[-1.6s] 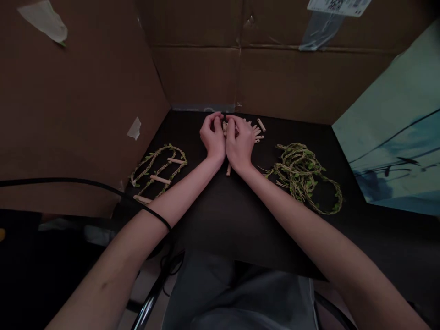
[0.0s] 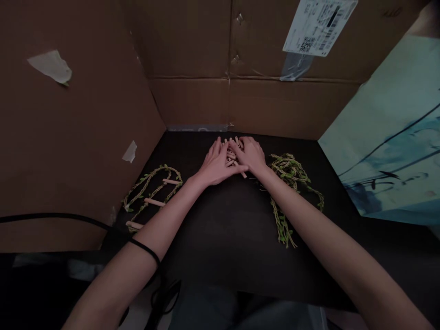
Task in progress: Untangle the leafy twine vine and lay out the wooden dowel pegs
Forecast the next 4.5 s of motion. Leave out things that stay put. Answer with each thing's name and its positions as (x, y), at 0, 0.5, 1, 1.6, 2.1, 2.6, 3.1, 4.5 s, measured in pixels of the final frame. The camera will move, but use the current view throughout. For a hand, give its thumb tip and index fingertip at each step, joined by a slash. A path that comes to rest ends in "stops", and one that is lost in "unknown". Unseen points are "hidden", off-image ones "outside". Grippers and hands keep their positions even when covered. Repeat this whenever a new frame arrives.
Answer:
tangled leafy twine vine: (290, 187) (290, 187) (290, 187) (307, 177) (313, 183) (295, 199) (307, 199) (301, 203)
left hand: (246, 168)/(229, 141) (245, 169)/(230, 140) (248, 169)/(234, 139) (251, 174)/(251, 148) (266, 185)/(268, 164) (274, 186)/(266, 187) (254, 162)/(250, 171) (272, 178)/(263, 191)
right hand: (231, 141)/(238, 140) (242, 134)/(239, 140) (262, 174)/(270, 156) (311, 157)/(310, 150) (311, 159)/(311, 152) (291, 176)/(285, 165) (333, 173)/(322, 170) (296, 186)/(296, 177)

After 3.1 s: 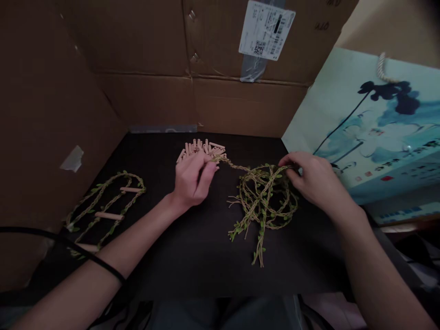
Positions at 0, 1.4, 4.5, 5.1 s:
pile of wooden dowel pegs: (201, 152) (201, 152) (208, 155) (211, 161)
left hand: (212, 165)/(211, 174) (233, 180)/(227, 194) (218, 167)/(201, 141) (222, 182)/(217, 152)
right hand: (289, 169)/(281, 168) (257, 185)/(256, 176) (242, 184)/(237, 175) (217, 163)/(215, 153)

